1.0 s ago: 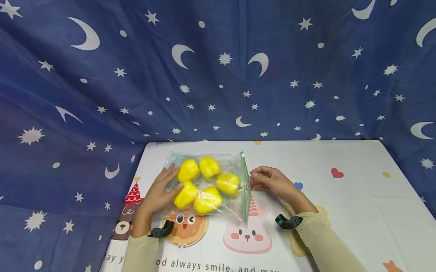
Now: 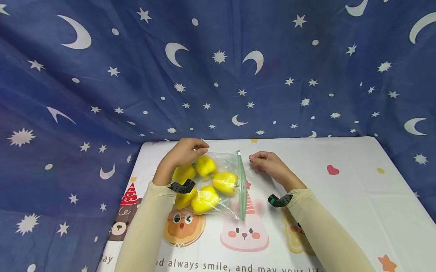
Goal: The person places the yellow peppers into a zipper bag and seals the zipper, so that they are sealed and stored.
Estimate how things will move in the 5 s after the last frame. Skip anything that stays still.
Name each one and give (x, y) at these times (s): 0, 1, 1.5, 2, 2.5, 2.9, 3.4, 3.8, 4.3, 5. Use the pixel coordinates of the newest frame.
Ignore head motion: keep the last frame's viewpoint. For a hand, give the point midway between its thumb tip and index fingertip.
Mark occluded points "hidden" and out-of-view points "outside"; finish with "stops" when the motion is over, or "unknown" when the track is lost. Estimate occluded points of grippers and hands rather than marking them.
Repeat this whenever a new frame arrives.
left hand: (207, 149) (233, 151) (234, 151) (234, 150) (236, 150) (235, 151) (235, 151) (235, 150) (235, 148) (235, 146)
right hand: (249, 159) (239, 155) (238, 154) (238, 154) (239, 153) (237, 154) (237, 154) (238, 154) (238, 156) (238, 160)

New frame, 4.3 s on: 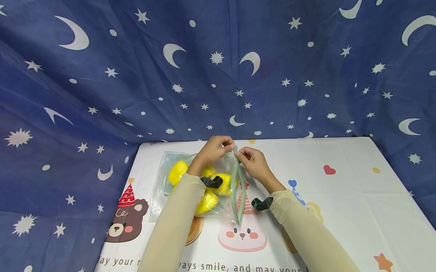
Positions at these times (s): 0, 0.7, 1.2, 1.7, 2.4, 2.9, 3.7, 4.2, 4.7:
right hand: (235, 156) (236, 160) (236, 164) (236, 168) (236, 175) (237, 180) (237, 179) (238, 187) (240, 198)

